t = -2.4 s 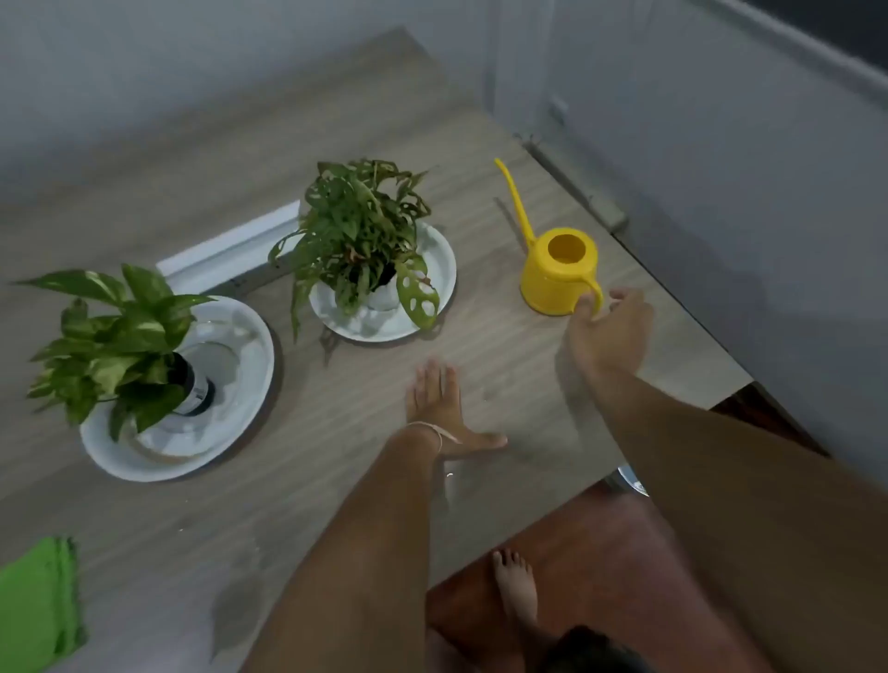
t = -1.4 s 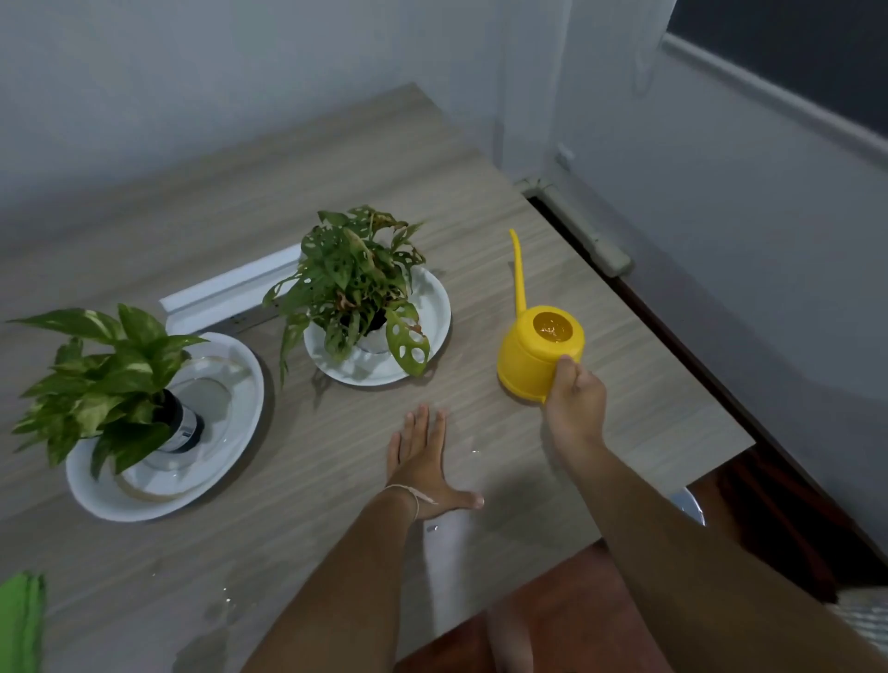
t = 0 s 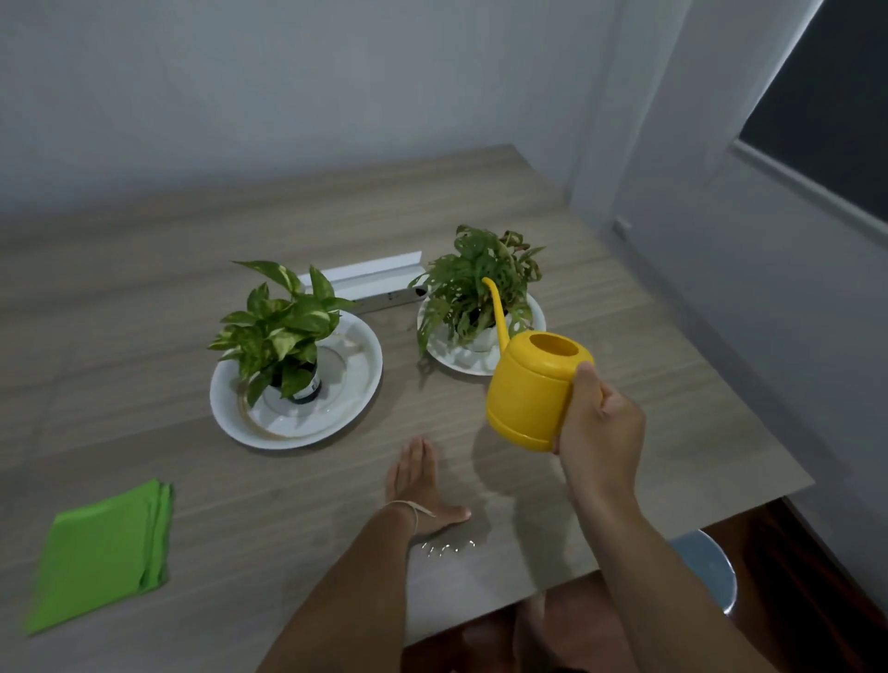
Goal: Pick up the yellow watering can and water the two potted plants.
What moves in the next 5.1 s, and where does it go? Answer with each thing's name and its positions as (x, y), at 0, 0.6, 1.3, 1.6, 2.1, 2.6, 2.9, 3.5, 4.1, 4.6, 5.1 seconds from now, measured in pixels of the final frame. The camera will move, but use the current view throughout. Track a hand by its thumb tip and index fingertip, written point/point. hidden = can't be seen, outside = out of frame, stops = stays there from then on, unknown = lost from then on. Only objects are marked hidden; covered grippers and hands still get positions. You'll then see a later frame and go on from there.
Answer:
yellow watering can: (536, 390) (560, 370) (559, 347) (543, 353) (565, 380) (566, 363) (555, 365) (568, 373) (502, 388) (382, 446) (331, 478)
left hand: (467, 509)/(422, 440) (476, 507)/(424, 437) (477, 506)/(425, 438) (475, 507)/(424, 438) (477, 507)/(425, 438) (477, 506)/(424, 438) (478, 506)/(424, 437) (479, 507)/(424, 438) (464, 511)/(413, 451) (356, 567)/(276, 511) (360, 564)/(274, 514)
right hand: (592, 359)/(580, 416) (623, 321)/(624, 384) (620, 305)/(622, 366) (603, 311)/(586, 377) (629, 340)/(630, 404) (628, 329)/(631, 394) (618, 337)/(619, 396) (634, 365)/(617, 417) (569, 379)/(565, 436) (449, 415)/(454, 480) (391, 422)/(400, 493)

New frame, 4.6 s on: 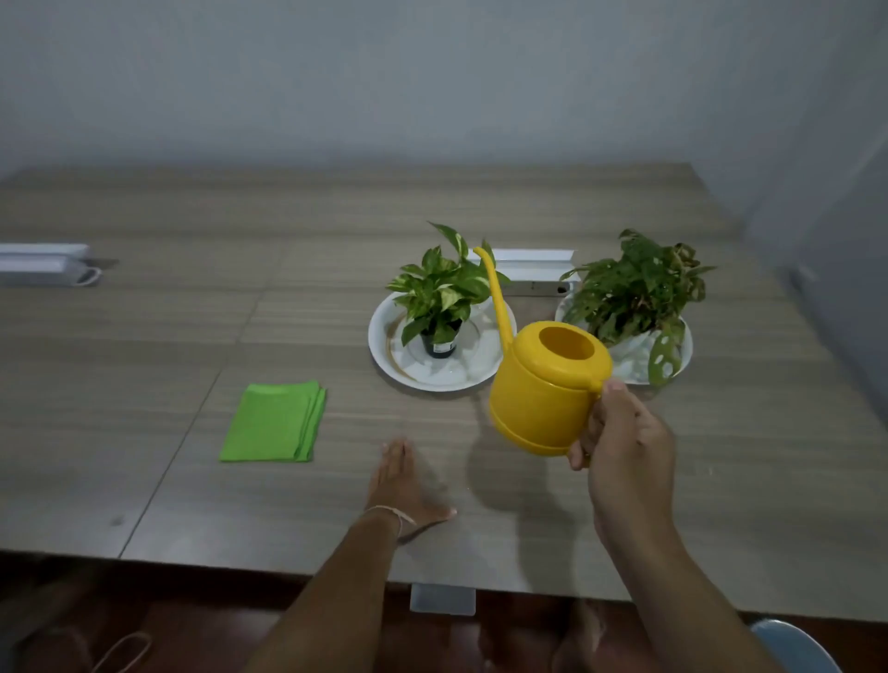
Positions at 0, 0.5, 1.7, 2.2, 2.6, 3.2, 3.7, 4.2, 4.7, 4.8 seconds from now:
yellow watering can: (548, 387) (503, 397) (499, 401) (485, 397) (493, 415) (476, 412) (497, 419) (489, 390) (482, 353) (475, 353)
right hand: (614, 380)/(606, 436) (563, 368)/(557, 430) (554, 361)/(550, 427) (538, 357)/(534, 422) (547, 374)/(543, 441) (528, 373)/(523, 439) (545, 378)/(528, 437) (542, 355)/(525, 409) (533, 322)/(527, 378) (526, 322)/(523, 379)

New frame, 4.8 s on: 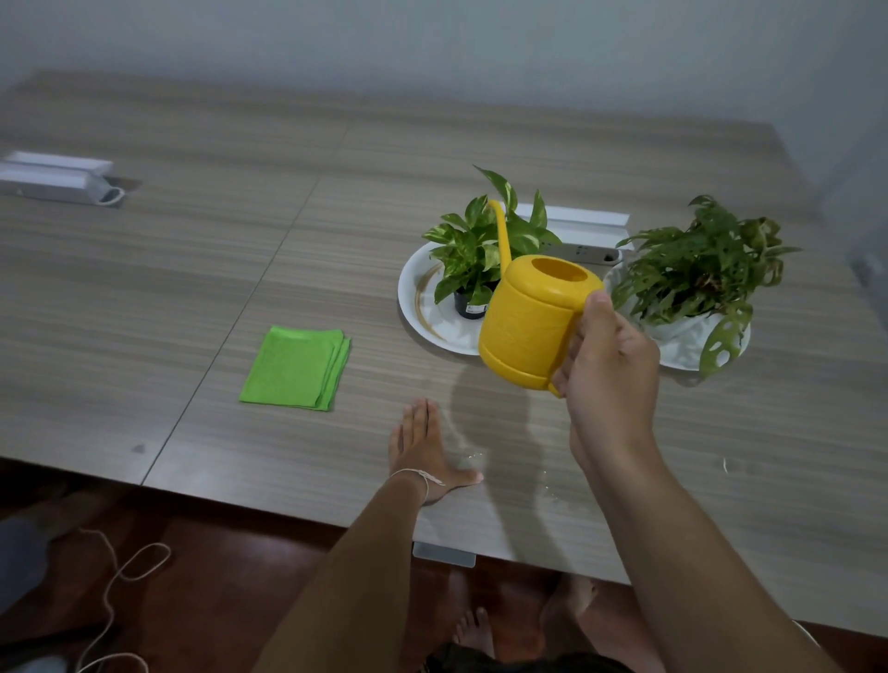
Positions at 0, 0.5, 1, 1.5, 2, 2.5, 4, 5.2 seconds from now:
yellow watering can: (536, 322) (555, 352) (562, 336) (548, 346) (582, 345) (557, 345) (784, 430) (822, 416)
left hand: (483, 473)/(425, 398) (485, 472)/(426, 398) (484, 473)/(425, 398) (484, 472)/(426, 398) (485, 472)/(426, 397) (485, 473)/(425, 397) (675, 485)/(651, 407) (719, 481)/(707, 403)
right hand: (599, 292)/(591, 358) (623, 320)/(612, 391) (631, 303)/(602, 368) (608, 317)/(589, 379) (644, 320)/(624, 387) (616, 329)/(592, 382) (870, 473)/(799, 481) (876, 446)/(822, 453)

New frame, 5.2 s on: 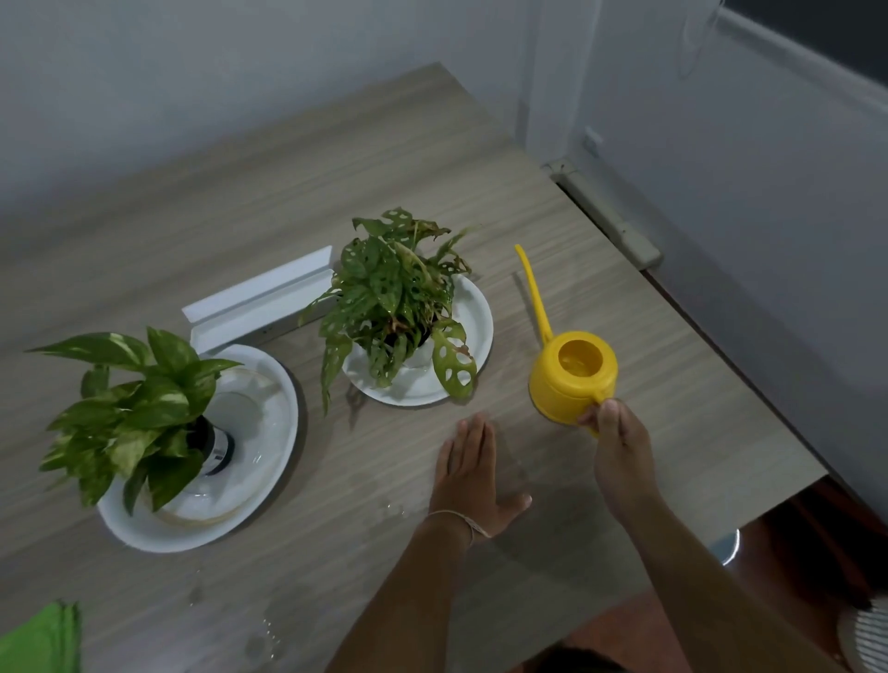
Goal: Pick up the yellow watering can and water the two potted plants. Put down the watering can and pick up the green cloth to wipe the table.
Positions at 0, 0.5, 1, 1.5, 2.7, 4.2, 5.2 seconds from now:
folded green cloth: (39, 645) (39, 645) (39, 645) (39, 645) (44, 655) (244, 658) outside
left hand: (527, 495)/(484, 418) (501, 508)/(455, 437) (248, 636)/(218, 592) outside outside outside outside
right hand: (611, 403)/(584, 423) (516, 494)/(531, 472) (320, 565)/(322, 514) outside/(189, 624) (46, 671)/(12, 661) outside/(189, 643) outside/(222, 654)

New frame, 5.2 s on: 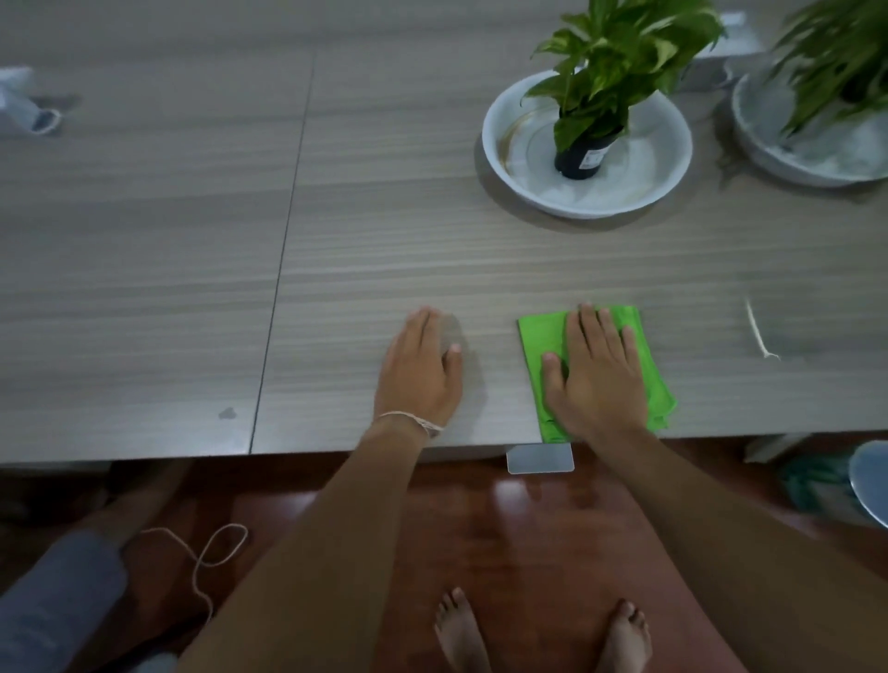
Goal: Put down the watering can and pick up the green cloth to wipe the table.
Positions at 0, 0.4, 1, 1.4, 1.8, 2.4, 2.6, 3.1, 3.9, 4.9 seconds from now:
folded green cloth: (592, 372) (661, 339) (602, 350) (485, 343) (450, 238) (428, 189) (426, 234) (456, 357) (745, 325) (797, 285)
left hand: (451, 345)/(430, 313) (398, 366)/(380, 324) (397, 368)/(382, 326) (393, 367)/(368, 327) (397, 371)/(371, 328) (382, 368)/(373, 328) (376, 367)/(369, 327) (372, 363)/(355, 332) (623, 317)/(595, 275) (662, 328)/(635, 286)
right hand: (550, 357)/(578, 316) (623, 314)/(658, 284) (562, 325)/(610, 299) (447, 328)/(486, 291) (415, 229)/(449, 198) (394, 185)/(422, 154) (388, 230)/(418, 195) (410, 352)/(438, 306) (689, 304)/(722, 269) (739, 264)/(780, 240)

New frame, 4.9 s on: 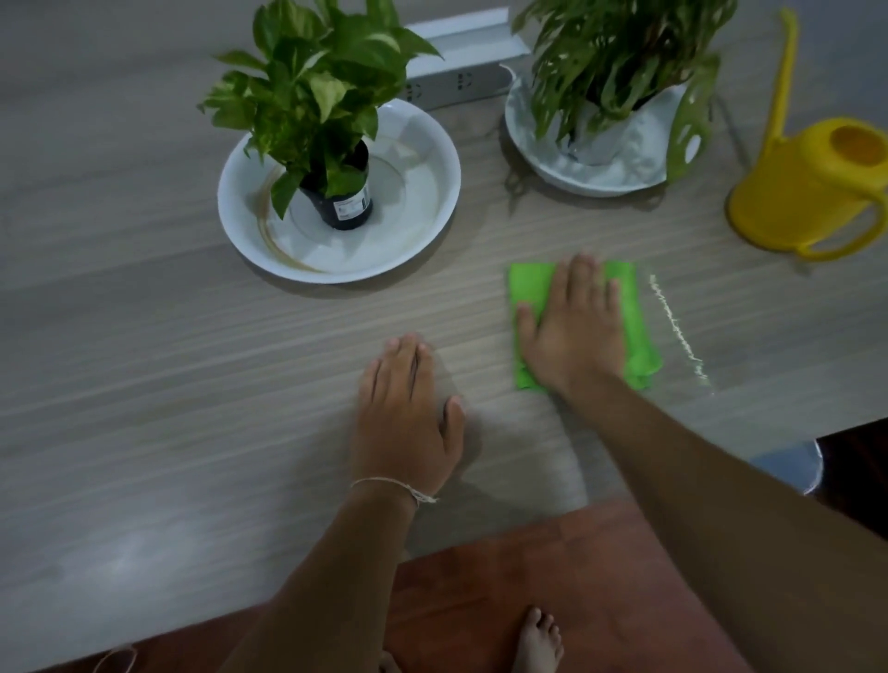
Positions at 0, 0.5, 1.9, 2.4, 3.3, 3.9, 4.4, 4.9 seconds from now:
folded green cloth: (580, 325) (513, 246) (510, 241) (488, 149) (534, 324) (454, 446) (243, 500) (415, 453)
left hand: (448, 401)/(418, 351) (449, 398)/(418, 349) (452, 402)/(421, 347) (454, 402)/(425, 351) (443, 400)/(419, 345) (256, 414)/(258, 383) (100, 440)/(111, 409) (117, 437)/(123, 417)
right hand: (525, 306)/(571, 265) (459, 227)/(496, 185) (469, 220)/(485, 190) (446, 127)/(464, 102) (491, 307)/(513, 267) (400, 426)/(444, 369) (176, 493)/(225, 423) (359, 438)/(395, 373)

